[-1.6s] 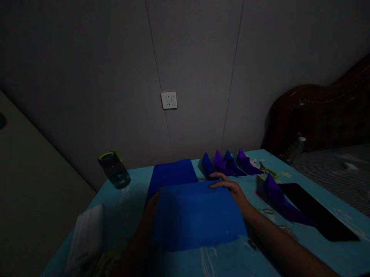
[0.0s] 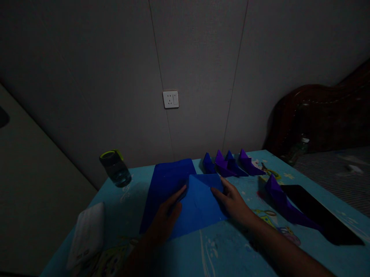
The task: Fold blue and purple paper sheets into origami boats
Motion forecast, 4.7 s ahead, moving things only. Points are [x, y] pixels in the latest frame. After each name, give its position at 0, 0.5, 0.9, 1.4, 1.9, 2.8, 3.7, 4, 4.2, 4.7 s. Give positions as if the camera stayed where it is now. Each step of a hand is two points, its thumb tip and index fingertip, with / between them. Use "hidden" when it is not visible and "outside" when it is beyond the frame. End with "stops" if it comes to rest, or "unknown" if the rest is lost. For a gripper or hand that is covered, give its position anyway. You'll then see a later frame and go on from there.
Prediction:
left hand: [181, 199]/[184, 186] [185, 205]/[186, 190] [183, 206]/[187, 194] [184, 213]/[194, 205] [183, 215]/[196, 206] [186, 211]/[189, 201] [184, 206]/[185, 203] [184, 204]/[184, 202] [184, 204]/[185, 204] [182, 205]/[182, 193]
right hand: [212, 187]/[207, 177] [208, 199]/[199, 191] [203, 207]/[194, 199] [202, 211]/[194, 206] [198, 233]/[193, 208] [200, 208]/[193, 202] [199, 207]/[192, 199] [195, 205]/[190, 200] [194, 205]/[187, 198] [199, 203]/[197, 197]

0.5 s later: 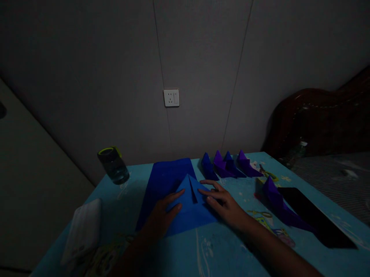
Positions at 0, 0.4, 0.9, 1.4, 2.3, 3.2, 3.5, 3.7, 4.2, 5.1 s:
left hand: [183, 204]/[184, 190] [180, 205]/[184, 193] [181, 212]/[192, 204] [180, 214]/[193, 206] [183, 210]/[187, 200] [181, 205]/[182, 202] [181, 203]/[182, 201] [181, 203]/[182, 203] [179, 204]/[180, 192] [183, 204]/[183, 201]
right hand: [206, 199]/[197, 190] [200, 207]/[192, 198] [199, 210]/[192, 205] [194, 232]/[190, 207] [198, 208]/[190, 201] [196, 206]/[190, 199] [192, 204]/[187, 199] [191, 204]/[185, 197] [196, 202]/[195, 196] [206, 192]/[202, 188]

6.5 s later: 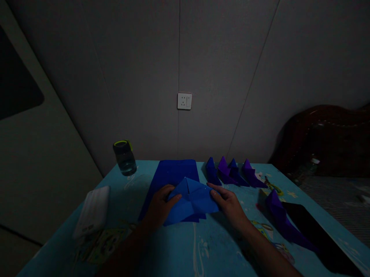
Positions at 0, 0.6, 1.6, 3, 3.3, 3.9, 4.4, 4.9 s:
blue origami paper sheet: [191, 200] [195, 189] [196, 189] [191, 186] [193, 189] [197, 193] [196, 189] [193, 183]
left hand: [181, 194]/[180, 197] [175, 189]/[171, 177] [178, 189]/[179, 193] [170, 189]/[173, 183] [172, 192]/[174, 189] [173, 191]/[176, 190] [179, 194]/[175, 184] [176, 189]/[174, 180]
right hand: [211, 191]/[205, 186] [215, 187]/[214, 195] [216, 187]/[215, 194] [213, 195]/[209, 188] [218, 192]/[212, 188] [217, 192]/[216, 190] [220, 188]/[216, 185] [214, 187]/[209, 181]

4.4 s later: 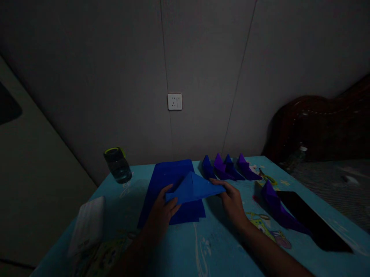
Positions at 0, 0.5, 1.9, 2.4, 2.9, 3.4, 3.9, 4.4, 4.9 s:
blue origami paper sheet: [194, 189] [190, 184] [191, 187] [192, 186] [191, 187] [188, 192] [191, 194] [195, 202] [194, 200]
left hand: [177, 196]/[172, 186] [174, 191]/[171, 182] [181, 203]/[182, 185] [192, 212]/[198, 194] [180, 197]/[181, 189] [177, 197]/[177, 190] [178, 197]/[180, 193] [182, 200]/[182, 190] [179, 199]/[183, 190]
right hand: [216, 186]/[212, 182] [210, 185]/[206, 180] [203, 196]/[195, 191] [201, 199]/[191, 193] [201, 196]/[192, 196] [200, 205]/[203, 181] [204, 204]/[198, 196] [207, 192]/[208, 187] [206, 193]/[205, 184]

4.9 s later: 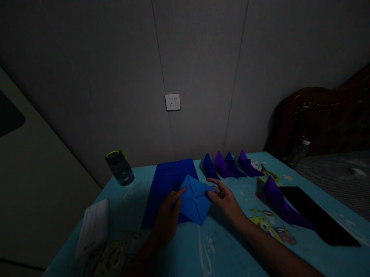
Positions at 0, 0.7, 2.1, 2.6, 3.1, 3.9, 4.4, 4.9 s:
blue origami paper sheet: [195, 199] [197, 202] [192, 200] [189, 201] [195, 213] [199, 220] [188, 201] [187, 201]
left hand: [180, 199]/[185, 189] [193, 208]/[193, 192] [195, 213]/[185, 187] [194, 209]/[181, 184] [194, 209]/[186, 224] [194, 213]/[190, 205] [169, 189]/[170, 191] unknown
right hand: [207, 191]/[206, 182] [199, 208]/[198, 211] [198, 203]/[201, 204] [199, 208]/[193, 195] [198, 206]/[193, 206] [198, 204]/[201, 211] [208, 191]/[207, 194] [201, 202]/[200, 199]

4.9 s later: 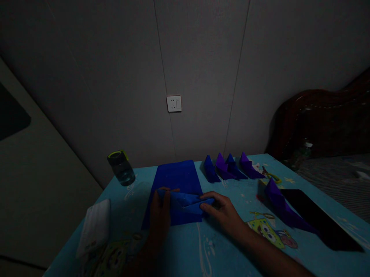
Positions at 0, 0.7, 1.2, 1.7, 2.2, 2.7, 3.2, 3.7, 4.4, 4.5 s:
right hand: [201, 204]/[200, 200] [198, 220]/[191, 208] [199, 214]/[192, 208] [196, 208]/[200, 220] [195, 213]/[201, 224] [194, 212]/[200, 227] [194, 214]/[197, 227] [194, 215]/[193, 219] [196, 208]/[192, 204] [196, 209]/[192, 196]

